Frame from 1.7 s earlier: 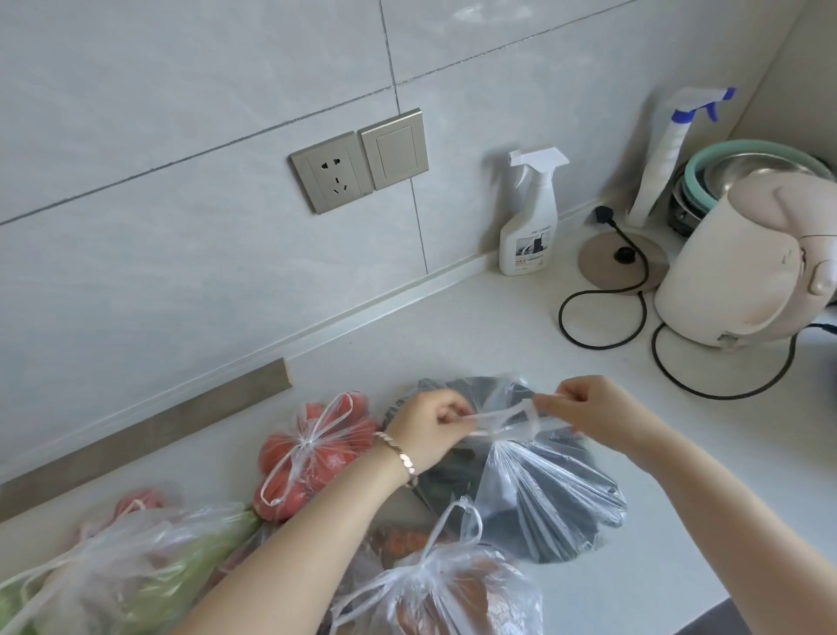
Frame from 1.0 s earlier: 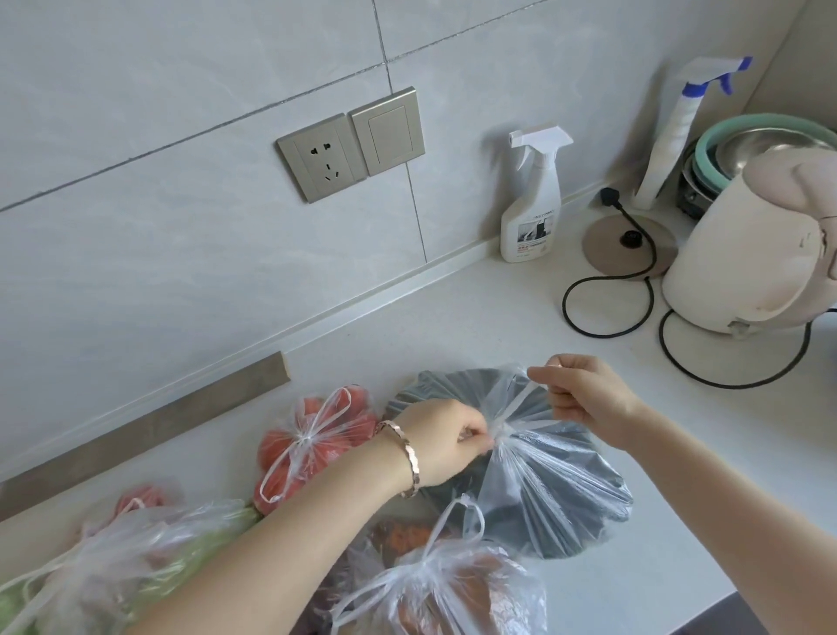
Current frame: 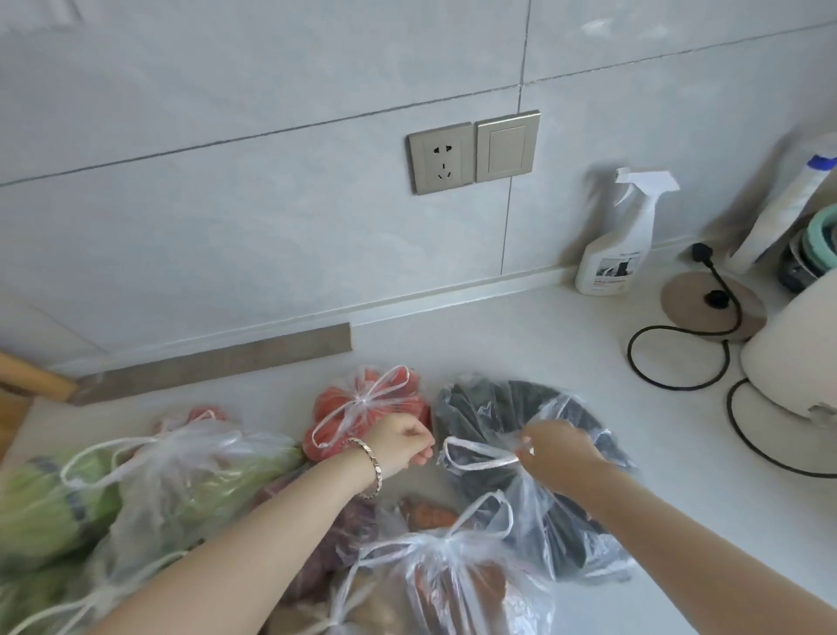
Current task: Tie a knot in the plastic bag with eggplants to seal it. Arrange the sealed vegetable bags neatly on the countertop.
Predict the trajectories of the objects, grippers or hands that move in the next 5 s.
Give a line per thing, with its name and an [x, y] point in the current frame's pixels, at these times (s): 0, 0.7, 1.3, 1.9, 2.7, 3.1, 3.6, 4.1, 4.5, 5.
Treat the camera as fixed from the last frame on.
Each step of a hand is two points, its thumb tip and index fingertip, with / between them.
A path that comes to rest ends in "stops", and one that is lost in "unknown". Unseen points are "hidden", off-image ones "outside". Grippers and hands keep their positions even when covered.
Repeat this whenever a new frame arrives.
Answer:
bag of eggplants: [530, 478] [493, 425] stops
bag of cabbages: [55, 511] [55, 511] [112, 509] [68, 515] [27, 474] [45, 475] [37, 475] [17, 478] [3, 478] outside
small bag of tomatoes: [199, 422] [156, 447] [118, 470] [188, 455] [196, 457] [113, 457] [130, 437] [118, 436] [107, 442] [105, 431]
left hand: [429, 433]/[433, 444] [49, 525]/[70, 531] outside outside outside outside/[2, 431] outside/[5, 430] outside outside outside
right hand: [519, 440]/[516, 435] [168, 499]/[176, 494] [57, 477]/[74, 469] [128, 445]/[154, 445] [150, 422]/[188, 431] [95, 425]/[76, 436] [91, 426]/[151, 418] [102, 435]/[144, 381] [94, 436]/[104, 403] [27, 455]/[62, 422]

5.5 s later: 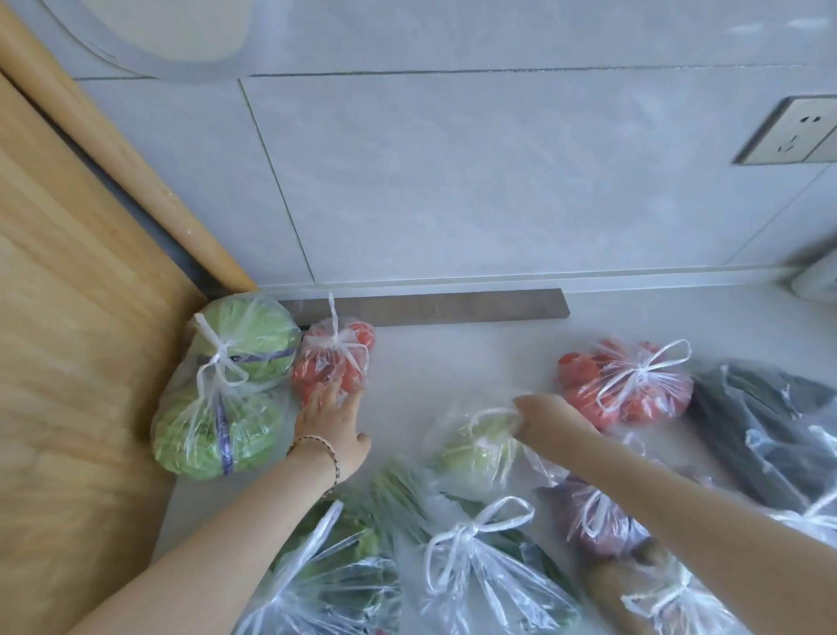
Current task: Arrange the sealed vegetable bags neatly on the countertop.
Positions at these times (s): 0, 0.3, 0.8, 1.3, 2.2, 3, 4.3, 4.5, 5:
bag of pale green vegetables: [487, 448] [492, 411] [381, 343] [381, 330] [400, 334] [385, 328] stops
bag of long green vegetables: [477, 556] [477, 556] [477, 556] [477, 556] [480, 360] [459, 352] [458, 352] [444, 354] [431, 353]
bag of leafy greens: [327, 576] [327, 576] [327, 576] [327, 576] [327, 576] [278, 611] [549, 346] [525, 335] [494, 362]
left hand: [363, 427]/[361, 377] [353, 406]/[353, 362] [346, 390]/[358, 353] [350, 375]/[347, 326] [390, 367]/[378, 323] [286, 625]/[284, 541] [497, 373]/[486, 311] [447, 368]/[458, 343] [453, 338]/[449, 318]
right hand: [516, 421]/[515, 423] [534, 360]/[504, 366] [408, 304]/[385, 307] [399, 346]/[405, 299] [494, 329]/[492, 338] [432, 465]/[417, 458] [614, 280]/[603, 262] [578, 279]/[566, 268] [520, 335]/[529, 305]

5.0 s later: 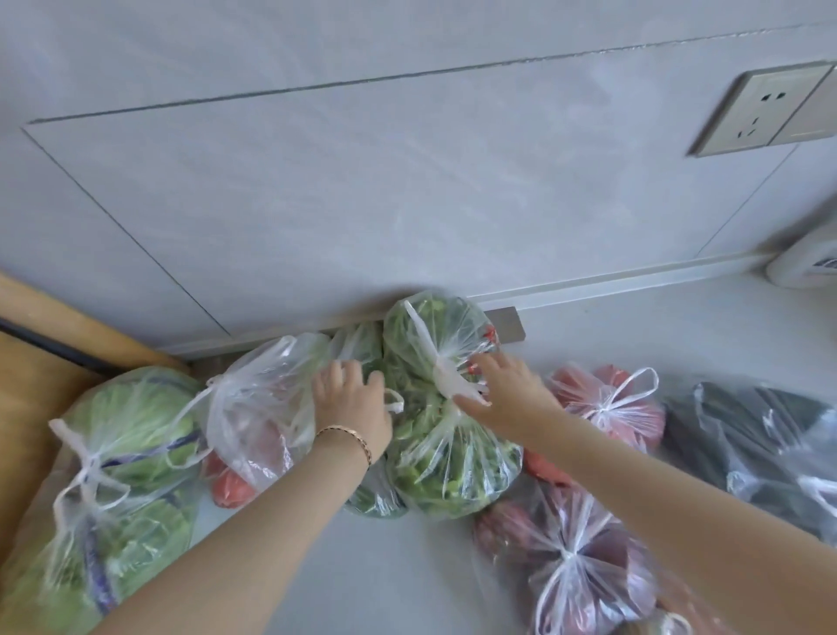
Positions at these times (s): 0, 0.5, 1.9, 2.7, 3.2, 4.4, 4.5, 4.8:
bag of long green vegetables: [360, 419] [338, 422] stops
large bag of tomatoes: [599, 416] [575, 428] [549, 383] [563, 389] stops
bag of red onions: [565, 556] [565, 556] [565, 556] [564, 573] [700, 351] [638, 335] stops
bag of carrots: [740, 612] [740, 612] [740, 612] [740, 612] [740, 612] outside outside outside
left hand: [380, 402]/[377, 374] [479, 436]/[472, 387] [464, 443]/[464, 392] [481, 493]/[486, 430] [591, 431]/[598, 365] [645, 570]/[607, 532] outside outside
right hand: [457, 392]/[468, 348] [594, 432]/[582, 384] [578, 415]/[590, 379] [603, 573]/[608, 584] [726, 311]/[718, 331] outside/[709, 561] [751, 595]/[699, 541] [787, 586]/[768, 588]

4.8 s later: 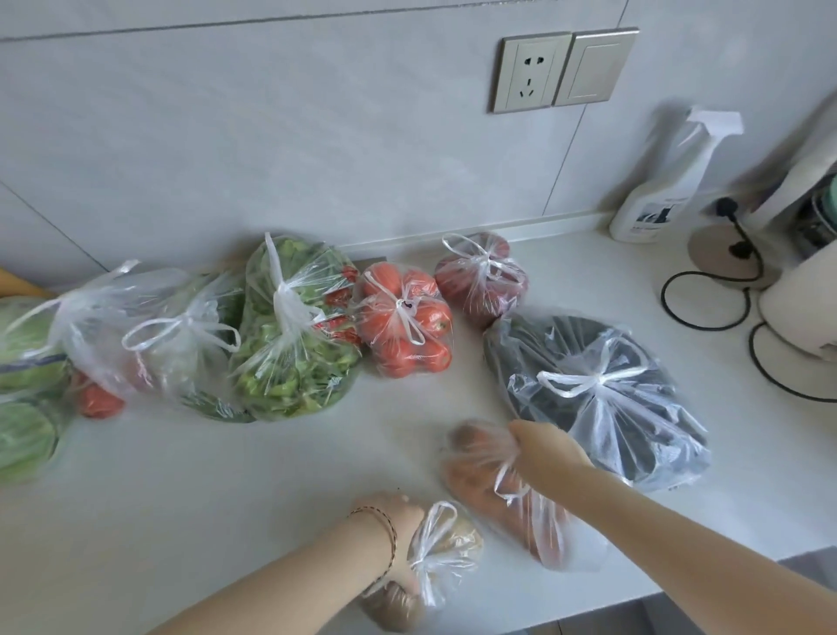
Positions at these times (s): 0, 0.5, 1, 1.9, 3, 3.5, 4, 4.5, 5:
bag of eggplants: [598, 395] [598, 395] [598, 395] [604, 391] [631, 421] [633, 421] [624, 423] [625, 416] [624, 403]
bag of carrots: [517, 495] [519, 425] [590, 250] [566, 277] stops
bag of potatoes: [418, 566] [408, 550] [474, 372] [473, 347] [493, 365] [490, 365] [489, 364] stops
left hand: [417, 582]/[409, 538] [411, 519]/[386, 525] [471, 352]/[461, 367] [471, 322]/[470, 333] [487, 327]/[485, 340] [479, 327]/[472, 343] [426, 366]/[435, 323] [409, 321]/[400, 310] [400, 315]/[391, 314]
right hand: [528, 449]/[515, 452] [534, 380]/[528, 380] [632, 196]/[611, 189] [541, 403]/[559, 345] [637, 379]/[640, 385] [627, 380]/[631, 385] [612, 383]/[606, 389] [591, 375]/[594, 350] [478, 365]/[477, 320]

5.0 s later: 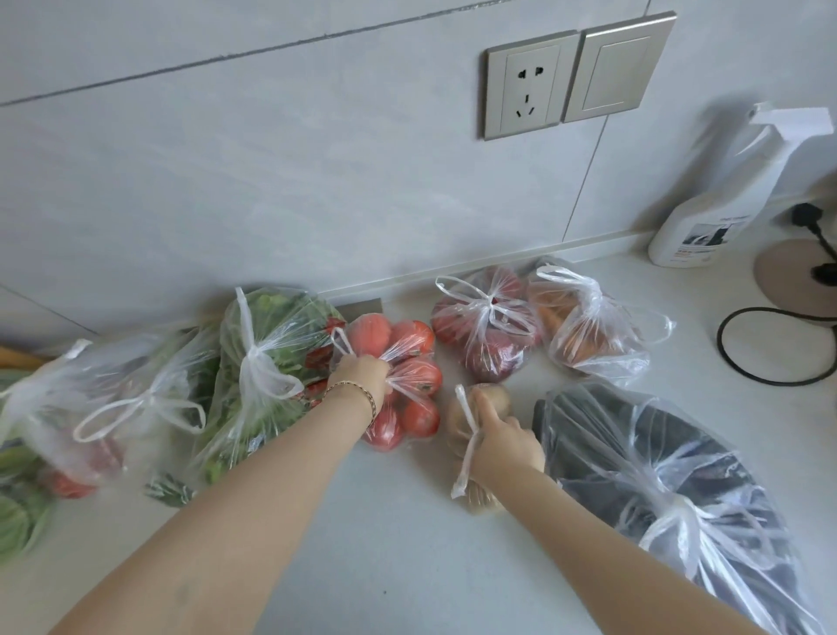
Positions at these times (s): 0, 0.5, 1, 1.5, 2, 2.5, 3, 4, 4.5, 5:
bag of eggplants: [667, 511] [667, 511] [667, 511] [667, 511] [667, 511] [667, 511] [667, 511] [651, 493] [601, 395] [589, 379]
large bag of tomatoes: [386, 377] [388, 371] [370, 334] stops
bag of red onions: [488, 322] [488, 322] [488, 322] [488, 322] [480, 319] [482, 322] [487, 327] [488, 314] [472, 315] [465, 318]
bag of carrots: [588, 323] [588, 323] [588, 323] [588, 323] [566, 316] [564, 271] [470, 477] stops
bag of potatoes: [481, 445] [470, 463] [434, 463] [375, 465] [387, 480] stops
left hand: [385, 379]/[378, 375] [394, 348]/[378, 355] [348, 365]/[362, 356] [366, 342]/[375, 334] [487, 382]/[511, 332] [487, 315]/[483, 306] [476, 407]/[456, 403] [489, 372]/[508, 320] [466, 365]/[450, 320] [452, 374]/[441, 364]
right hand: [475, 444]/[476, 384] [453, 458]/[486, 392] [432, 455]/[442, 390] [351, 458]/[379, 406] [559, 320]/[603, 310] [618, 254]/[620, 288] [495, 451]/[513, 497] [685, 438]/[663, 434] [617, 335]/[598, 322] [566, 334]/[583, 310]

